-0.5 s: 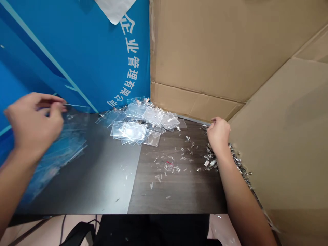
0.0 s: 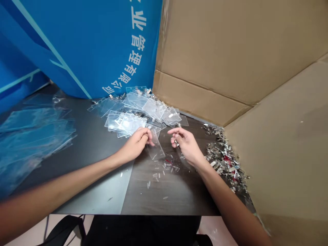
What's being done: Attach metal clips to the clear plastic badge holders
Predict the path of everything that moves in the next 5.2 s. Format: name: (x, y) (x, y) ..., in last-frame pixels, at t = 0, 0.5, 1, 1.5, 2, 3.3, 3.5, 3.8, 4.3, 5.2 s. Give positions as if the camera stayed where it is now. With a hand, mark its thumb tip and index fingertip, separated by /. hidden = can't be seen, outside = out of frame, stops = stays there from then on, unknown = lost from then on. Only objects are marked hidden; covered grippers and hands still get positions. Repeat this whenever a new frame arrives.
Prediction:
clear plastic badge holder: (155, 143) (155, 148) (155, 148) (158, 151) (155, 145) (152, 148) stops
metal badge clip: (176, 141) (169, 150) (171, 152) (171, 148) (171, 144) (166, 146) (164, 146) (164, 147) (165, 151) (168, 151)
left hand: (149, 136)/(151, 141) (154, 143)/(152, 142) (158, 149)/(149, 146) (158, 153)/(154, 152) (155, 148)/(152, 144) (155, 147)/(156, 135) (156, 147)/(156, 136) (155, 144)/(155, 132) (155, 144)/(155, 132) (156, 148)/(152, 133)
right hand: (172, 133)/(169, 133) (156, 149)/(158, 155) (159, 148)/(159, 155) (163, 149)/(158, 153) (164, 146)/(164, 139) (160, 147)/(156, 146) (157, 149)/(156, 146) (157, 148)/(157, 147) (154, 152)/(156, 153) (153, 153)/(159, 155)

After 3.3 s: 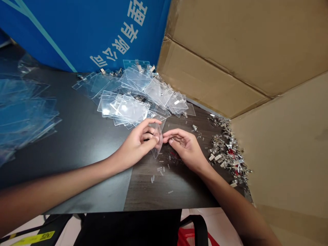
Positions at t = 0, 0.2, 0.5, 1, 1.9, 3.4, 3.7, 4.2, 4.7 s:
metal badge clip: (173, 139) (172, 139) (172, 140) (174, 145) (178, 146) (169, 142) stops
left hand: (161, 139)/(162, 125) (162, 139)/(161, 126) (160, 136)/(160, 122) (162, 136)/(161, 122) (163, 141)/(158, 123) (164, 142)/(158, 127) (163, 141)/(157, 122) (165, 143)/(154, 119) (163, 142)/(151, 119)
right hand: (167, 140)/(162, 138) (164, 142)/(162, 138) (164, 141)/(163, 140) (162, 147)/(162, 146) (161, 148)/(166, 149) (164, 145)/(163, 138) (165, 145)/(163, 138) (164, 147)/(164, 137) (160, 151)/(165, 140)

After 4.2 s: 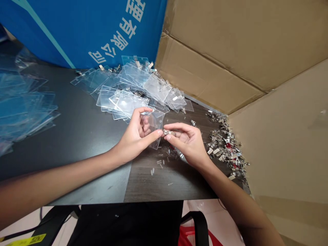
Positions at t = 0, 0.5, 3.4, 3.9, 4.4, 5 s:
clear plastic badge holder: (155, 129) (154, 128) (121, 91) stops
clear plastic badge holder: hidden hidden hidden hidden (91, 93) (169, 125)

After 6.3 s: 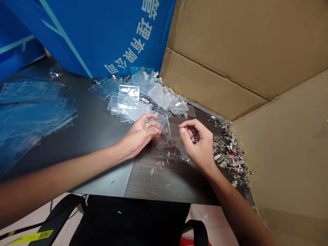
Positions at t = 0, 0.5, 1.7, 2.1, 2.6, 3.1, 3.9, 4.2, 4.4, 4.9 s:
clear plastic badge holder: (162, 132) (162, 136) (164, 136) (161, 139) (158, 138) (161, 137) (160, 136) stops
metal badge clip: (194, 137) (178, 136) (181, 134) (180, 133) (179, 133) (177, 133) (171, 135) stops
left hand: (161, 132)/(157, 118) (169, 141)/(161, 120) (169, 135)/(161, 130) (166, 137)/(163, 129) (163, 138)/(159, 125) (164, 137)/(161, 124) (163, 135)/(155, 121) (161, 132)/(154, 118) (161, 131)/(153, 118) (163, 134)/(163, 120)
right hand: (180, 129)/(178, 129) (167, 135)/(168, 137) (179, 140)/(185, 128) (171, 138)/(182, 130) (175, 127)/(185, 128) (169, 134)/(184, 130) (164, 143)/(177, 133) (164, 140)/(166, 137) (166, 139)/(168, 136) (167, 139)/(164, 134)

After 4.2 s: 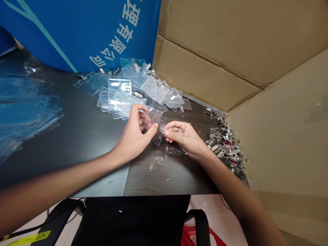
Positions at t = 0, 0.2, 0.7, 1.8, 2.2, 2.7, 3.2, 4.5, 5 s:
metal badge clip: (166, 131) (166, 131) (167, 131) (170, 127) (170, 128) (169, 132) (172, 123) hidden hidden
left hand: (157, 127)/(148, 113) (157, 126)/(148, 112) (159, 128)/(158, 114) (166, 130)/(156, 112) (162, 129)/(154, 112) (164, 132)/(155, 117) (164, 122)/(158, 120) (59, 89)/(39, 84) (38, 83)/(29, 81)
right hand: (161, 135)/(163, 131) (163, 133)/(164, 130) (164, 134)/(161, 129) (165, 130)/(163, 125) (159, 137)/(162, 127) (165, 134)/(168, 133) (168, 128)/(171, 121) (206, 116)/(202, 115) (202, 114)/(200, 115)

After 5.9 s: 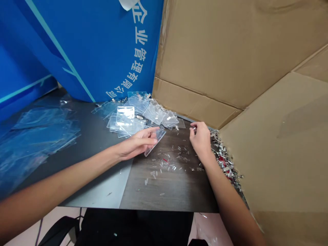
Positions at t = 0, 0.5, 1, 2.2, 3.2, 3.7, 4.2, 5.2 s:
clear plastic badge holder: (155, 141) (158, 142) (160, 148) (155, 146) stops
metal badge clip: (194, 128) (171, 144) hidden (168, 146) (158, 150) (158, 153) (159, 151) (164, 150)
left hand: (159, 141)/(162, 130) (156, 141)/(154, 137) (161, 148)/(157, 148) (158, 146)/(156, 140) (155, 148)/(158, 132) (156, 147)/(159, 136) (157, 147)/(157, 134) (158, 149)/(156, 132)
right hand: (192, 128)/(189, 126) (167, 138)/(164, 142) (167, 144)/(162, 149) (164, 139)/(164, 142) (157, 151)/(161, 162) (157, 153)/(162, 163) (155, 150)/(160, 161) (159, 152)/(159, 156)

